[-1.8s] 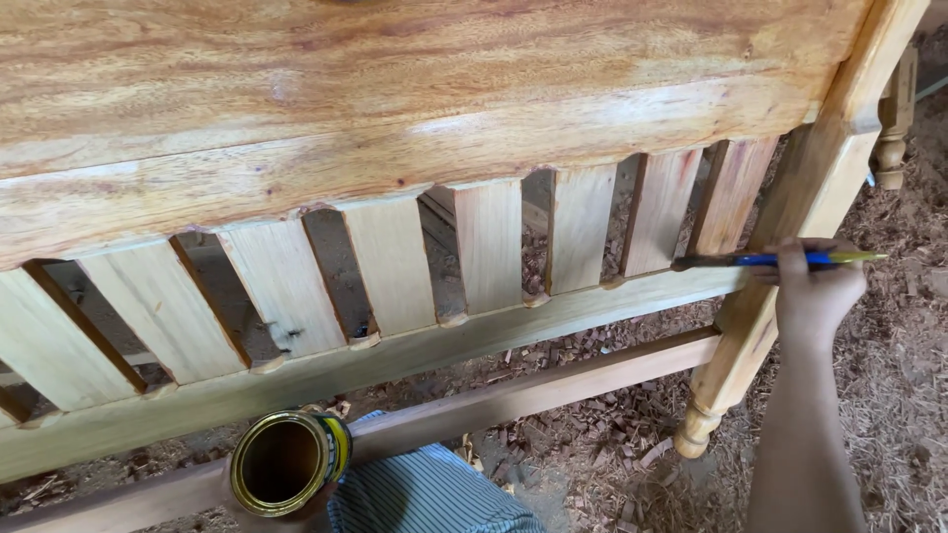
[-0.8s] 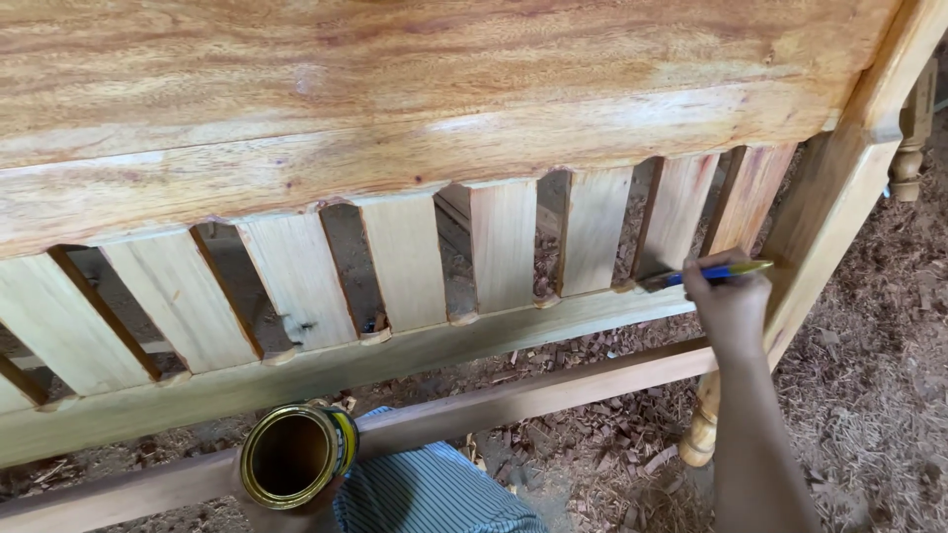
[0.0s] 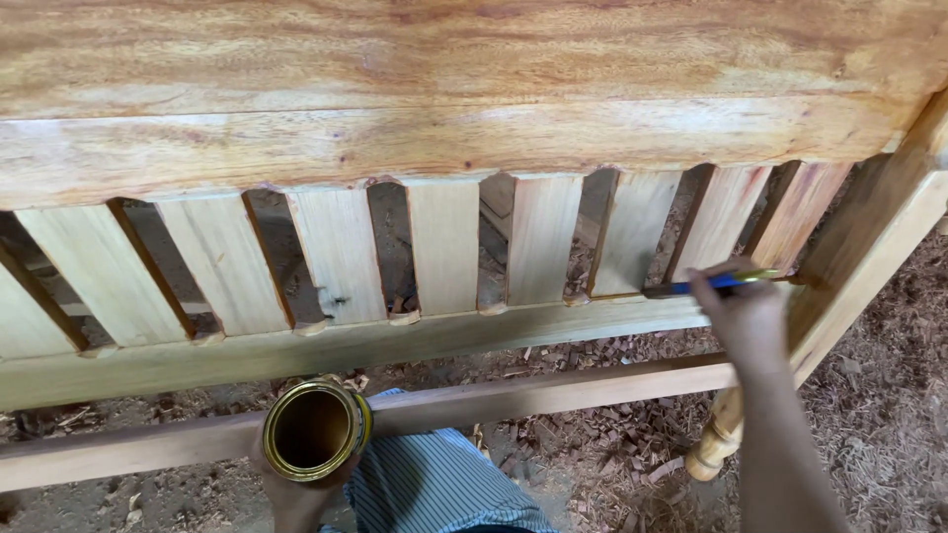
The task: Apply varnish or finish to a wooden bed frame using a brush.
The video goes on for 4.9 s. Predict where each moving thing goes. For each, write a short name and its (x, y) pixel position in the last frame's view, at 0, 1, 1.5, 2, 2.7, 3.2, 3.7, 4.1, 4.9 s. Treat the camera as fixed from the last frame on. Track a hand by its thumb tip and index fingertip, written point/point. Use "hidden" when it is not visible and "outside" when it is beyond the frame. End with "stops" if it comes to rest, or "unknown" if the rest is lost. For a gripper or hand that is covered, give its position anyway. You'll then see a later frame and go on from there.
open yellow varnish can: (315, 429) (162, 490) (31, 513) outside outside outside outside outside outside
blue and yellow paintbrush: (708, 283) (528, 290) (601, 280) (419, 302) (441, 289) (405, 288) (256, 315) (278, 309) (115, 354)
left hand: (363, 443)/(312, 393) (224, 500)/(97, 477) (119, 508)/outside (59, 516)/outside outside outside outside outside outside
right hand: (696, 274)/(711, 278) (514, 303)/(528, 294) (583, 284)/(597, 278) (399, 316)/(419, 306) (425, 300)/(453, 291) (390, 295)/(412, 281) (230, 332)/(260, 319) (256, 315)/(282, 301) (88, 350)/(118, 334)

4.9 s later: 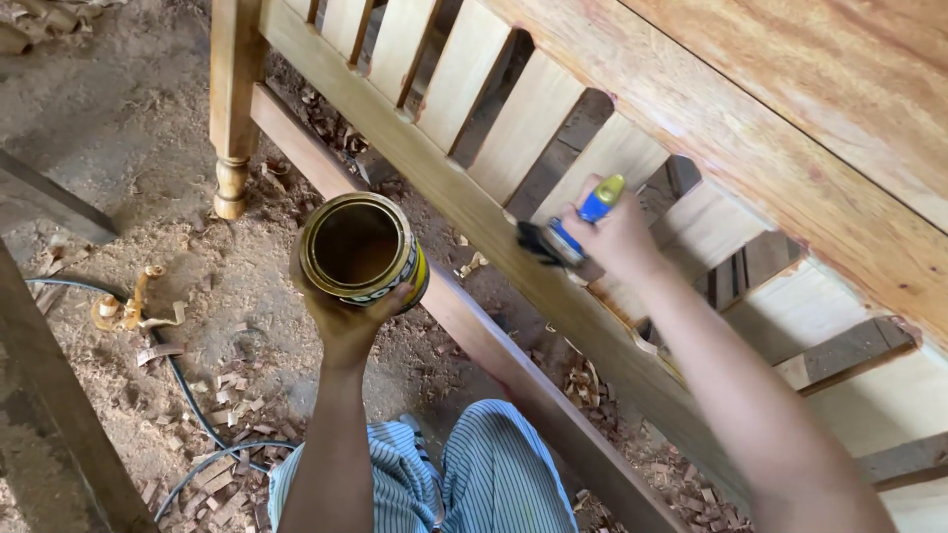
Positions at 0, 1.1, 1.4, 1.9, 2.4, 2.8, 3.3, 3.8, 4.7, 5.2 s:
open yellow varnish can: (364, 252) (407, 258) (406, 258) (405, 263) (418, 272) (390, 250) (325, 248) (306, 242) (296, 235) (302, 233)
blue and yellow paintbrush: (572, 225) (460, 203) (410, 232) (400, 224) (395, 235) (458, 193) (506, 169) (502, 172) (430, 89) (404, 79)
left hand: (409, 291)/(305, 233) (445, 301)/(367, 228) (448, 298)/(369, 228) (449, 292)/(367, 236) (454, 288)/(382, 234) (431, 279)/(341, 234) (375, 273)/(259, 245) (361, 266)/(243, 241) (351, 258)/(228, 239) (356, 255)/(233, 234)
right hand: (565, 208)/(589, 217) (451, 186)/(456, 192) (389, 247)/(401, 239) (375, 229)/(396, 216) (389, 253)/(401, 232) (438, 197)/(466, 204) (491, 152)/(501, 149) (489, 155)/(503, 157) (413, 63)/(429, 56) (381, 56)/(400, 54)

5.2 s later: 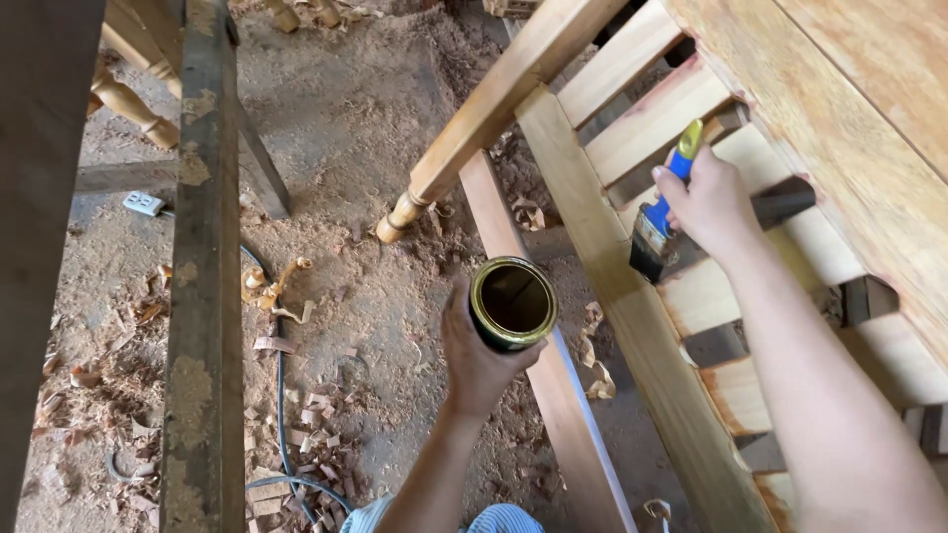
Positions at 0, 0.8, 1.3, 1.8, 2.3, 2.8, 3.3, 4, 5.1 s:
open yellow varnish can: (512, 303) (517, 297) (517, 294) (516, 294) (515, 288) (508, 282) (507, 282) (495, 274) (487, 278)
blue and yellow paintbrush: (665, 203) (655, 112) (623, 35) (630, 35) (581, 26) (553, 89) (558, 82) (548, 132) (614, 209)
left hand: (543, 341)/(461, 282) (543, 336)/(468, 272) (543, 336)/(468, 271) (541, 335)/(463, 268) (543, 328)/(465, 264) (540, 325)/(458, 259) (541, 324)/(453, 259) (535, 310)/(439, 261) (536, 310)/(438, 263)
right hand: (656, 176)/(673, 180) (649, 73)/(666, 70) (623, 8)/(636, 6) outside (578, 6)/(591, 3) (543, 133)/(529, 120) (526, 117)/(534, 110) (534, 156)/(542, 150) (584, 179)/(574, 151)

